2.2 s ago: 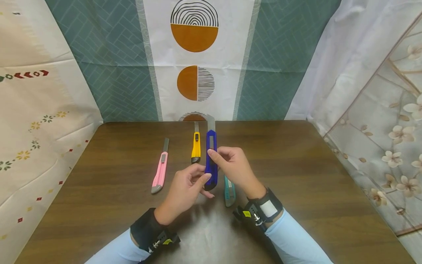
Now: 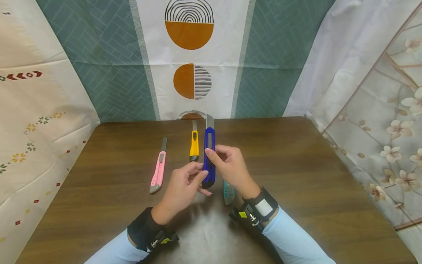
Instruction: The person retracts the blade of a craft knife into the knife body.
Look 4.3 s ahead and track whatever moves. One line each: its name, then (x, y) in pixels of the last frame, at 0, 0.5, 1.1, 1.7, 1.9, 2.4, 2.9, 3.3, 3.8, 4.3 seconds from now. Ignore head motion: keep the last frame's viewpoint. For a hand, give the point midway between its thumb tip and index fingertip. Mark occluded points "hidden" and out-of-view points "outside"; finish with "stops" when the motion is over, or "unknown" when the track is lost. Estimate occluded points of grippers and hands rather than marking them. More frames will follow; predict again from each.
blue craft knife: (209, 158) (209, 157) (209, 155) (211, 153) (210, 152) (209, 151) stops
left hand: (208, 172) (207, 172) (208, 170) (209, 170) (208, 168) (207, 167) stops

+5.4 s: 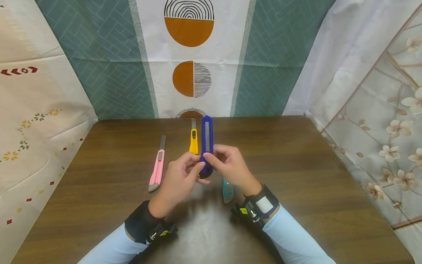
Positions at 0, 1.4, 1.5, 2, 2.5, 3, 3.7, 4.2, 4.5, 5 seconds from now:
blue craft knife: (207, 147) (206, 145) (206, 145) (206, 145) (206, 145) (204, 147) (211, 167) (216, 177) stops
left hand: (204, 164) (204, 161) (204, 161) (203, 162) (203, 162) (202, 164) (210, 187) (217, 194) stops
right hand: (201, 157) (202, 158) (202, 157) (202, 158) (202, 158) (201, 156) (209, 169) (214, 173) stops

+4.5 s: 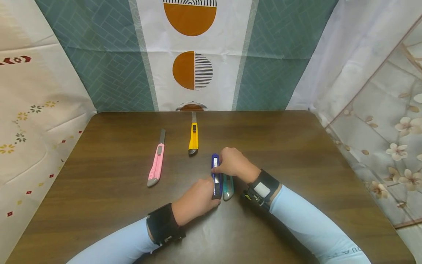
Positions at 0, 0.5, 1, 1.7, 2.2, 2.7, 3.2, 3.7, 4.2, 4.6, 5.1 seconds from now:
yellow craft knife: (194, 139) (194, 139) (194, 139) (195, 138) (199, 137) (209, 152) (208, 169) (207, 171) (210, 170) stops
left hand: (216, 192) (216, 192) (214, 186) (192, 145) (198, 145) (209, 162) (209, 178) (208, 181) stops
right hand: (214, 171) (213, 172) (217, 161) (234, 151) (227, 148) (213, 139) (202, 148) (203, 150) (208, 149) stops

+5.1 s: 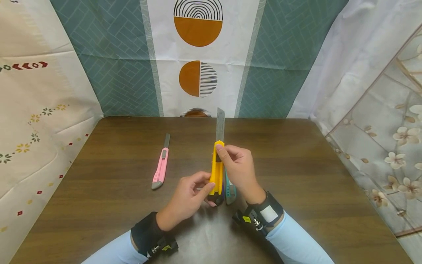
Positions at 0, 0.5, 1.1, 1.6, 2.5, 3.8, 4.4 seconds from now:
yellow craft knife: (217, 172) (217, 172) (216, 171) (216, 170) (214, 169) (212, 167) (211, 165)
left hand: (216, 185) (216, 185) (215, 184) (214, 183) (212, 182) (211, 180) (209, 179)
right hand: (213, 152) (212, 152) (210, 153) (209, 153) (208, 157) (205, 158) (204, 159)

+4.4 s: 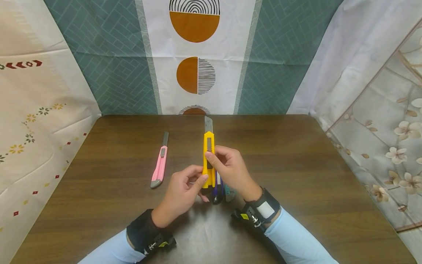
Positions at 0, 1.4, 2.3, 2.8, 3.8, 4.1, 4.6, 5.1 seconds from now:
yellow craft knife: (209, 164) (207, 160) (207, 158) (206, 157) (205, 156) (205, 156) (204, 155) (204, 152)
left hand: (208, 177) (205, 174) (204, 173) (204, 172) (203, 172) stops

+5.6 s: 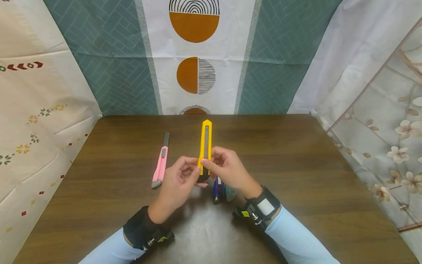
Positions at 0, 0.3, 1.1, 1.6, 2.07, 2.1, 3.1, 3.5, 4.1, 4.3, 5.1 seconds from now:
yellow craft knife: (205, 152) (204, 152) (206, 157) (205, 165) (206, 172) (206, 173) (208, 179) stops
left hand: (201, 169) (202, 175) (202, 180) (201, 187) (201, 192) (201, 193) (204, 199) (205, 200) (205, 200) (202, 196) (156, 175)
right hand: (200, 164) (200, 164) (203, 157) (203, 163) (204, 169) (204, 169) (206, 177) (206, 178) (209, 174) (214, 172) (231, 169)

